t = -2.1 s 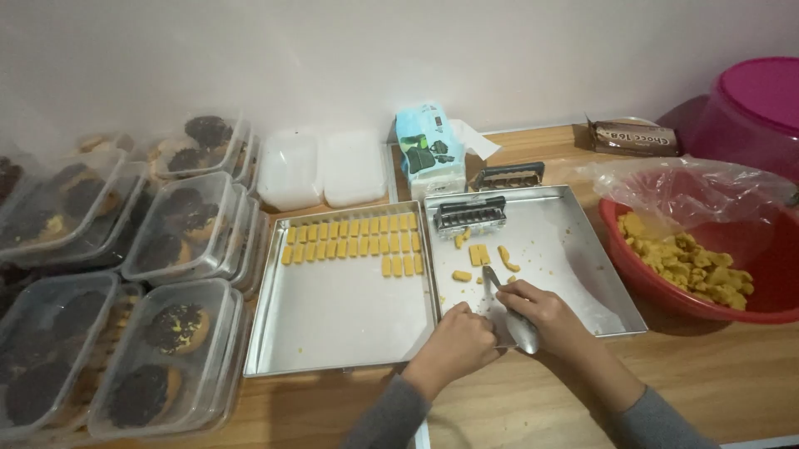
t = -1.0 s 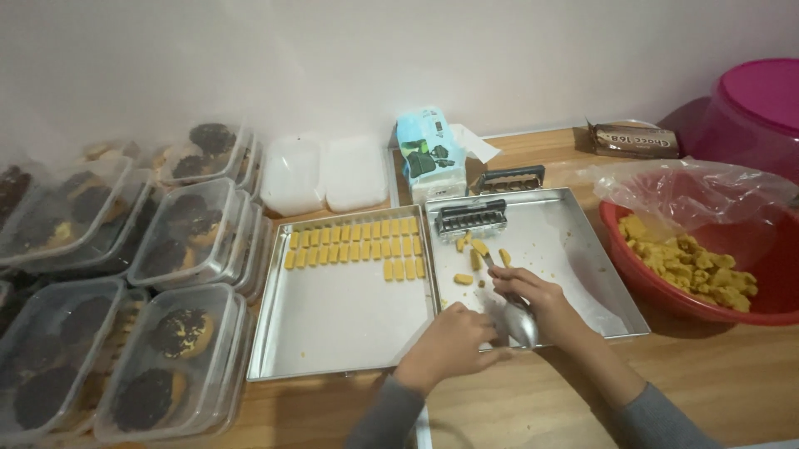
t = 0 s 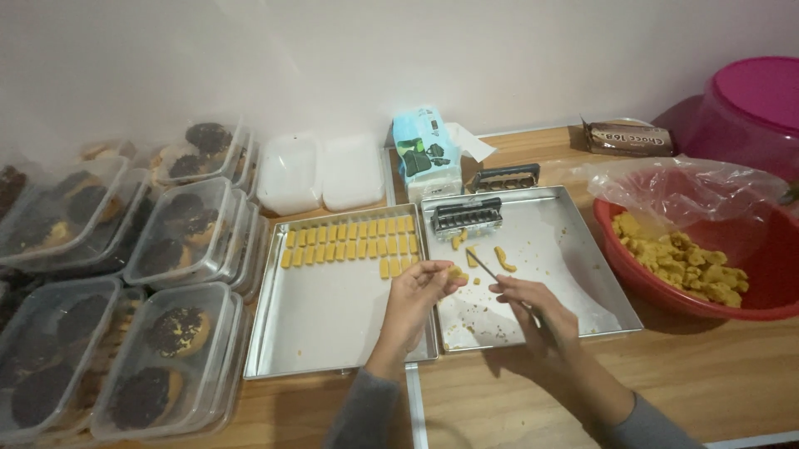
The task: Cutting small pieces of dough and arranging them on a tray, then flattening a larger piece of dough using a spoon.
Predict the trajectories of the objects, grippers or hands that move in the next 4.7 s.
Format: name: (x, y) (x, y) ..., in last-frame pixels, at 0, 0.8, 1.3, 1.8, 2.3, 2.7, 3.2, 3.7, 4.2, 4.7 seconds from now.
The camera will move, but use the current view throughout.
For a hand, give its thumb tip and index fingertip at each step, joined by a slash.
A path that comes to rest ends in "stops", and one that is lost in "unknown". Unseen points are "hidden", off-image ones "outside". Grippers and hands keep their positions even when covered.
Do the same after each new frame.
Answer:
metal spoon: (514, 297) (503, 337) (535, 293) (534, 296) (544, 288) (512, 320) (507, 331) (509, 324) (502, 325) (501, 326)
left hand: (448, 271)/(450, 262) (455, 273)/(445, 264) (463, 283)/(436, 252) (470, 290)/(436, 245) (469, 288)/(444, 247) (465, 282)/(460, 267) (465, 280)/(457, 264) (456, 276)/(453, 256) (468, 283)/(459, 253) (459, 277)/(456, 251)
right hand: (501, 300)/(493, 288) (490, 333)/(488, 320) (521, 292)/(519, 290) (521, 299)/(520, 298) (535, 285)/(530, 283) (502, 356)/(505, 318) (507, 343)/(498, 326) (504, 327)/(503, 314) (498, 333)/(496, 320) (496, 335)/(495, 324)

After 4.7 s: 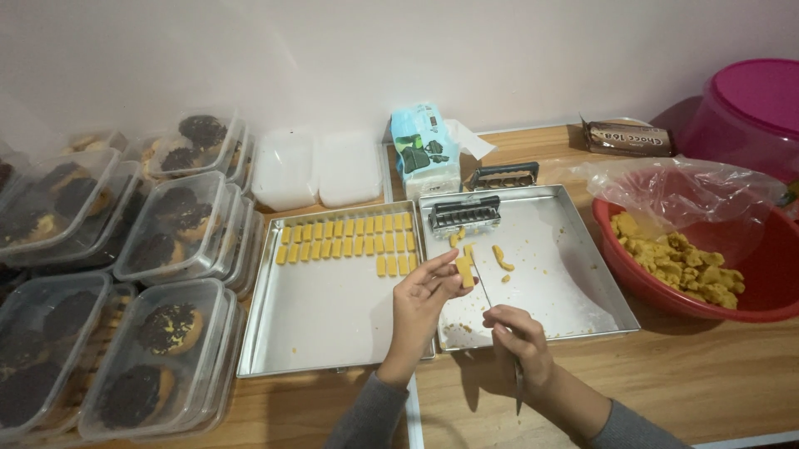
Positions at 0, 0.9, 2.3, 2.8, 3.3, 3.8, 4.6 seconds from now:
metal spoon: (501, 328) (496, 331) (538, 288) (530, 289) (524, 293) stops
small yellow dough bar: (464, 272) (461, 282) (451, 271) (469, 286) (468, 286) (460, 291) (365, 270)
left hand: (458, 278)/(456, 251) (451, 273)/(457, 262) (461, 280)/(448, 260) (477, 299)/(470, 276) (475, 298)/(469, 276) (461, 287)/(460, 270) (360, 261)/(361, 257)
right hand: (495, 337)/(495, 326) (494, 342)/(494, 334) (545, 274)/(548, 280) (535, 280)/(532, 285) (532, 283)/(529, 286) stops

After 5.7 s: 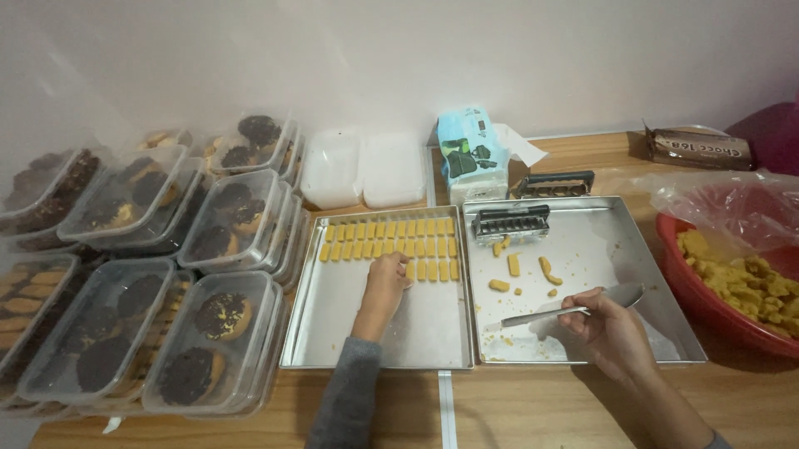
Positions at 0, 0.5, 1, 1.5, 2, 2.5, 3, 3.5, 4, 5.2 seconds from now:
metal spoon: (573, 309) (595, 294) (554, 320) (544, 323) (538, 320) (536, 320) (531, 303) (523, 313) (525, 331) (507, 336)
small yellow dough bar: (513, 264) (513, 264) (513, 264) (513, 264) (513, 264) (513, 264) (511, 258) (496, 256) (472, 280) (481, 276)
left hand: (409, 281)/(410, 261) (406, 281)/(405, 261) (485, 321)/(495, 318) (523, 357)/(517, 364) (513, 354)/(509, 372) (514, 354)/(509, 371) (534, 370)/(515, 363) (479, 282)/(483, 272) (475, 281)/(468, 259) (487, 285)/(478, 269)
right hand: (579, 298)/(582, 302) (597, 280)/(589, 288) (535, 363)/(540, 323) (526, 363)/(531, 321) (523, 350)/(528, 314) (520, 352)/(528, 316) (528, 343)/(520, 288) (517, 350)/(515, 318) (526, 352)/(519, 331) (512, 384)/(502, 359)

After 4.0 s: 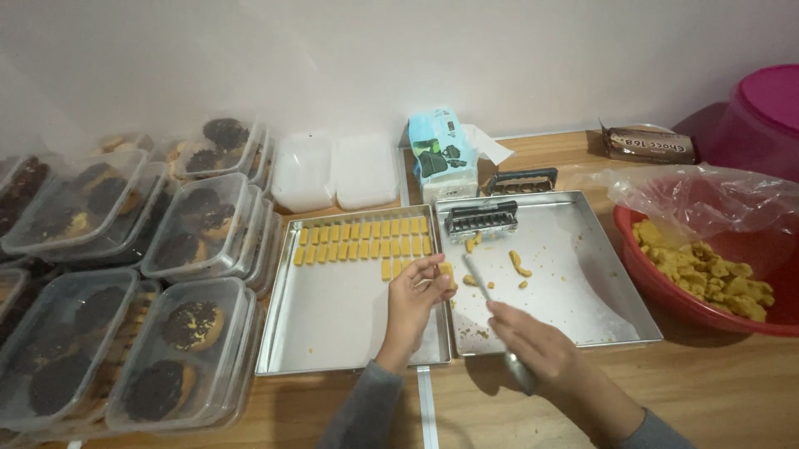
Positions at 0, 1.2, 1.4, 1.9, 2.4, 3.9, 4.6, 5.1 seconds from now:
metal spoon: (499, 322) (483, 329) (486, 327) (502, 315) (499, 323) (523, 300) (519, 304) (518, 305)
small yellow dough bar: (447, 276) (456, 272) (458, 271) (453, 275) (455, 277) (466, 293) (462, 291) (456, 291)
left hand: (450, 277)/(443, 256) (462, 279)/(453, 265) (464, 280)/(456, 265) (456, 277)/(450, 263) (462, 281)/(451, 258) (464, 283)/(455, 272) (461, 282)/(447, 269) (462, 282)/(447, 269)
right hand: (501, 342)/(493, 322) (489, 374)/(478, 351) (492, 377)/(482, 351) (480, 383)/(501, 339) (506, 382)/(502, 345) (537, 315)/(524, 307) (531, 321)/(518, 318) (528, 320)/(518, 319)

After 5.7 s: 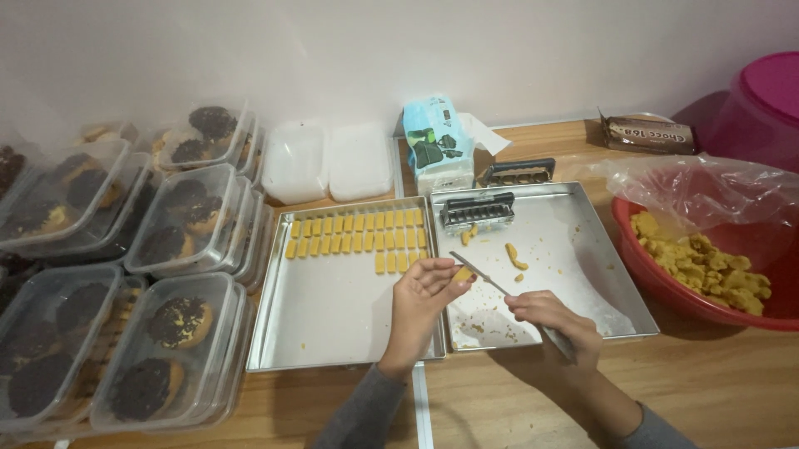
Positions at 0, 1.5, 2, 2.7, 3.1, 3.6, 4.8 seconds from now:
metal spoon: (518, 303) (484, 325) (486, 326) (477, 334) (472, 341) (491, 326) (488, 327)
small yellow dough bar: (461, 276) (464, 278) (459, 280) (442, 277) (440, 267) (447, 272) (454, 274)
left hand: (469, 284)/(452, 264) (456, 280)/(451, 254) (452, 275)/(455, 263) (432, 266)/(438, 253) (431, 265)/(436, 254) (438, 270)/(443, 255) (445, 273)/(446, 252)
right hand: (485, 355)/(515, 315) (478, 352)/(486, 360) (462, 377)/(487, 366) (485, 386)/(479, 365) (469, 381)/(474, 373) (468, 382)/(491, 360) (489, 358)/(493, 365)

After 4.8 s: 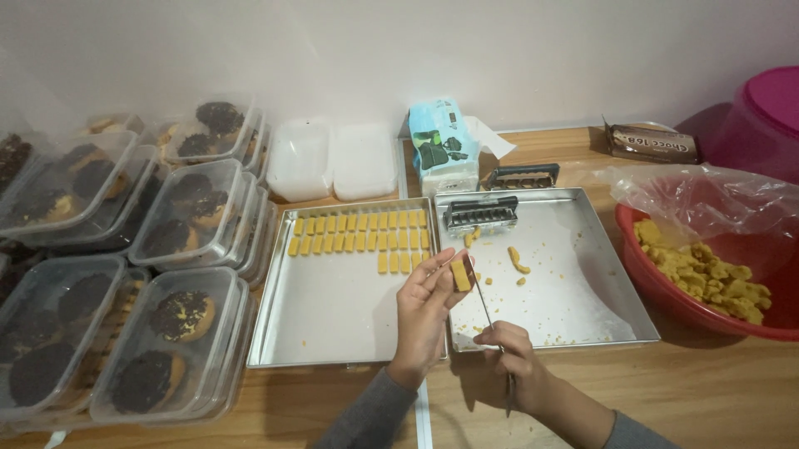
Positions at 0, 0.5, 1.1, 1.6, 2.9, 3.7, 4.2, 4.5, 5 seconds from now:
metal spoon: (492, 329) (492, 331) (518, 311) (514, 305) (512, 305) (571, 262) (562, 275) stops
small yellow dough bar: (459, 276) (459, 272) (437, 265) (373, 258) stops
left hand: (451, 274)/(452, 253) (450, 275)/(450, 250) (426, 260)/(425, 245) (377, 250)/(372, 244) (362, 266)/(368, 254) (362, 264)/(366, 255) (353, 268)/(358, 260) (358, 273)/(371, 275) (357, 276)/(364, 267)
right hand: (493, 360)/(497, 368) (477, 379)/(499, 374) (514, 334)/(518, 351) (515, 330)/(517, 343) (515, 325)/(521, 339) (575, 275)/(566, 276) (552, 324)/(552, 289) (567, 307)/(557, 299) (578, 308)/(554, 286)

